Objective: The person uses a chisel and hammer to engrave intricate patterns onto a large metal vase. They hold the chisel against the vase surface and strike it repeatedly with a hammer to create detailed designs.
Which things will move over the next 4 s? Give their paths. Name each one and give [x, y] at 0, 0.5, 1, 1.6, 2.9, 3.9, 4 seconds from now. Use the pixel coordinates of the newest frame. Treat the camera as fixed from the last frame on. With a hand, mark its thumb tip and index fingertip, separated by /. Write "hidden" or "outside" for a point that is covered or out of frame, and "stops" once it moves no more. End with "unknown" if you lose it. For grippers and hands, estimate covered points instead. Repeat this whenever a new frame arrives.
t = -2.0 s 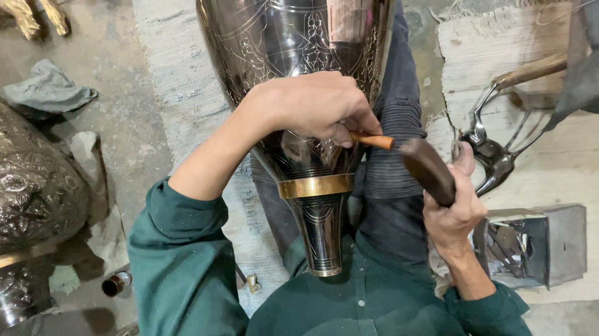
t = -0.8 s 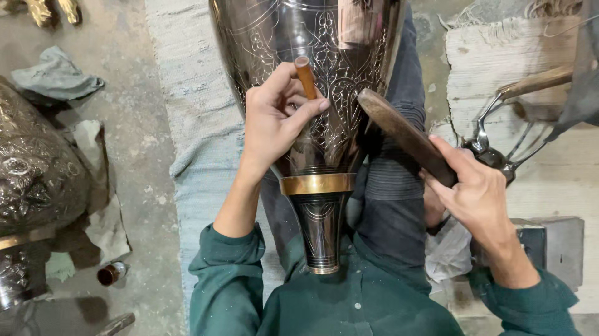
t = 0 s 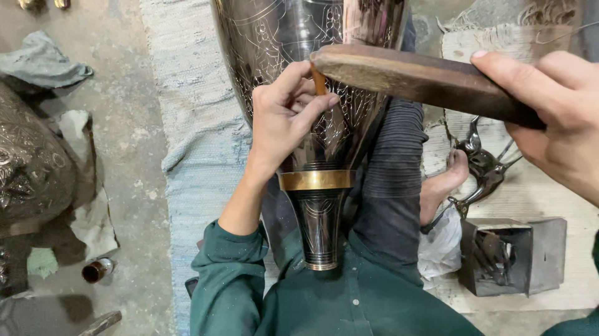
orange-handled chisel: [319, 81] [351, 80] [363, 86] [310, 59] [314, 86] [367, 75] [370, 77]
flat wooden mallet: [435, 82] [492, 74] [470, 91] [472, 87] [417, 47] [471, 81] [503, 79]
left hand: [334, 94]/[321, 63] [354, 104]/[361, 56] [358, 111]/[375, 68] [328, 74]/[314, 31] [331, 88]/[308, 72] [366, 97]/[380, 56] [368, 99]/[385, 59]
right hand: [510, 115]/[487, 59] [481, 119]/[506, 62] [486, 135]/[490, 85] [483, 130]/[500, 84] [485, 48]/outside [500, 119]/[514, 75] [489, 131]/[515, 89]

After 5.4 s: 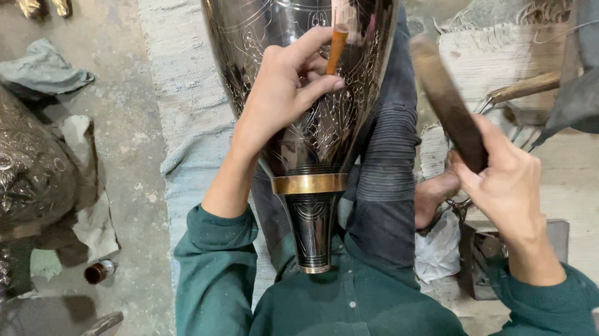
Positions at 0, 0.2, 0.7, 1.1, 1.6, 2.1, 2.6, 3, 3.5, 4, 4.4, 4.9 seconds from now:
orange-handled chisel: [335, 52] [332, 54] [335, 59] [333, 64] [299, 91] [311, 82] [316, 84] [308, 90] [371, 94] [370, 94] [379, 114] [383, 105]
flat wooden mallet: [452, 110] [424, 100] [450, 50] [438, 55] [419, 72] [399, 43] [443, 29] [377, 50] [449, 120] [488, 111] [463, 162] [431, 176]
left hand: [342, 80]/[345, 29] [340, 82]/[337, 34] [340, 85]/[337, 40] [339, 88]/[334, 44] [319, 96]/[297, 75] [326, 94]/[310, 72] [330, 96]/[318, 72] [326, 100]/[312, 80] [361, 116]/[376, 87] [362, 116]/[370, 86] [362, 131]/[383, 110] [365, 126]/[397, 98]
right hand: [452, 153]/[465, 116] [455, 136]/[457, 96] [497, 84]/[494, 21] [488, 92]/[489, 30] [476, 96]/[457, 52] [499, 78]/[457, 32] [486, 76]/[461, 18] [481, 84]/[445, 33] [468, 158]/[492, 121] [462, 158]/[495, 123] [435, 186]/[464, 164] [412, 213]/[435, 183]

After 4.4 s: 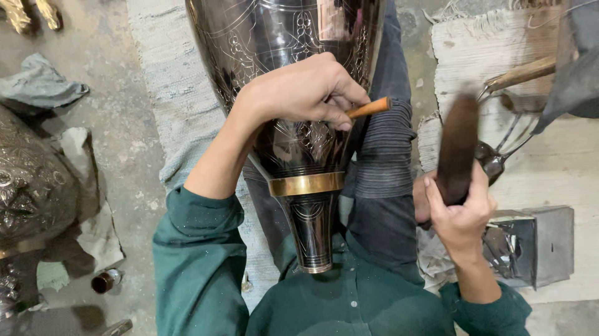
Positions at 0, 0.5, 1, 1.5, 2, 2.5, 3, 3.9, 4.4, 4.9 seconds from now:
orange-handled chisel: [367, 109] [371, 100] [372, 110] [362, 96] [296, 104] [301, 104] [337, 82] [351, 85] [351, 91] [304, 86]
flat wooden mallet: [458, 152] [427, 169] [424, 164] [464, 127] [408, 87] [384, 69] [459, 52] [435, 144] [439, 111] [413, 95]
left hand: [351, 128]/[372, 105] [355, 122]/[385, 92] [351, 128]/[387, 103] [352, 115]/[376, 85] [312, 109]/[291, 92] [316, 106]/[297, 94] [341, 106]/[340, 68] [347, 111]/[364, 65] [346, 110]/[363, 71] [319, 102]/[301, 68]
right hand: [431, 178]/[459, 155] [410, 207]/[431, 176] [424, 197]/[452, 166] [457, 164]/[485, 129] [451, 134]/[440, 82] [494, 75]/[435, 38] [488, 104]/[491, 55] [427, 182]/[448, 145] [461, 146]/[485, 110] [467, 136]/[447, 86]

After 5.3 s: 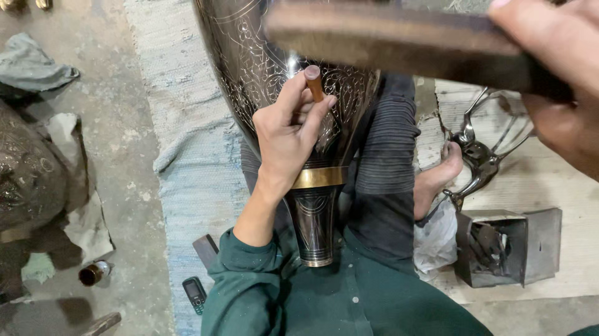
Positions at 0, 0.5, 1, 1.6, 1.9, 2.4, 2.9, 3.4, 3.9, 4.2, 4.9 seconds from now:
orange-handled chisel: [315, 86] [315, 85] [225, 144] [260, 188] [255, 174] [251, 174] [282, 169] [285, 162] [263, 161] [251, 160] [224, 159]
flat wooden mallet: [426, 47] [422, 33] [469, 94] [429, 246] [437, 249] [435, 199] hidden hidden hidden hidden hidden
large dark engraved metal vase with brass band: [299, 69] [299, 69] [299, 69] [299, 69] [299, 69] [299, 69] [299, 69] [338, 33] [317, 52] [314, 50] [289, 75]
left hand: [329, 97]/[314, 74] [332, 98]/[313, 80] [243, 140]/[226, 140] [268, 186]/[269, 184] [262, 172]/[260, 166] [260, 170]/[259, 171] [289, 168]/[284, 150] [300, 180]/[278, 137] [275, 175]/[291, 148] [268, 167]/[287, 149] [223, 158]/[227, 151]
right hand: [521, 77]/[484, 31] [516, 83]/[480, 24] [486, 132]/[503, 100] [424, 204]/[434, 178] [422, 197]/[438, 176] [427, 211]/[445, 191] [502, 20]/outside outside outside outside [427, 152]/[441, 137]

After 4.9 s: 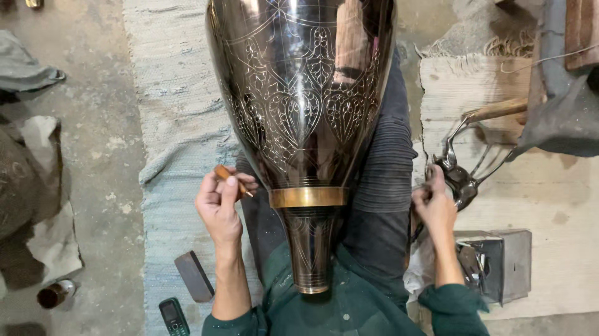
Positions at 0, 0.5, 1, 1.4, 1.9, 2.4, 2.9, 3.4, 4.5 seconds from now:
orange-handled chisel: [231, 179] [275, 125] [323, 124] [338, 119] [349, 131] [299, 126] [280, 137] [307, 124] [344, 111]
flat wooden mallet: hidden hidden [432, 198] [408, 151] [428, 127] [376, 83] [362, 93] [370, 89] [405, 138]
left hand: [230, 178]/[234, 171] [299, 140]/[279, 109] [332, 137]/[331, 102] [336, 142]/[344, 99] [340, 150]/[359, 117] [313, 138]/[297, 112] [299, 138]/[277, 126] [317, 135]/[308, 113] [338, 130]/[354, 88]
right hand: [417, 183]/[429, 170] [408, 217]/[408, 204] [411, 213]/[418, 207] [417, 182]/[424, 161] [449, 141]/[468, 121] [443, 104]/[414, 67] [411, 87]/[389, 67] [441, 109]/[415, 68] [433, 177]/[431, 137]

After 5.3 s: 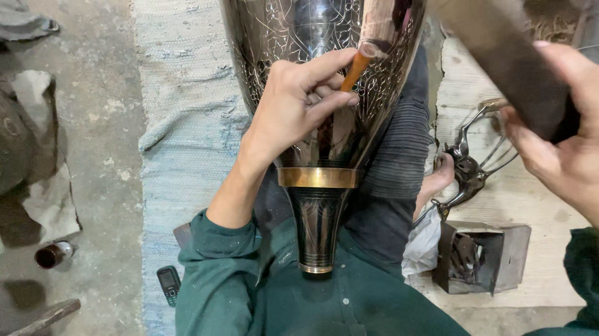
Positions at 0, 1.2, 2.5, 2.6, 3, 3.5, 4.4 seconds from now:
orange-handled chisel: [355, 72] [305, 85] [321, 79] [325, 75] [311, 94] [366, 77] [359, 87]
flat wooden mallet: [510, 61] [374, 13] [401, 16] [427, 28] [404, 54] [491, 70] [481, 114]
left hand: [355, 97]/[361, 46] [326, 97]/[303, 65] [336, 96]/[319, 60] [341, 92]/[329, 64] [331, 95]/[314, 82] [365, 106]/[372, 66] [354, 112]/[370, 59]
right hand: [507, 122]/[523, 63] [449, 46]/outside [502, 43]/outside [499, 39]/outside [484, 17]/outside [520, 121]/[532, 64] [475, 162]/[496, 122]

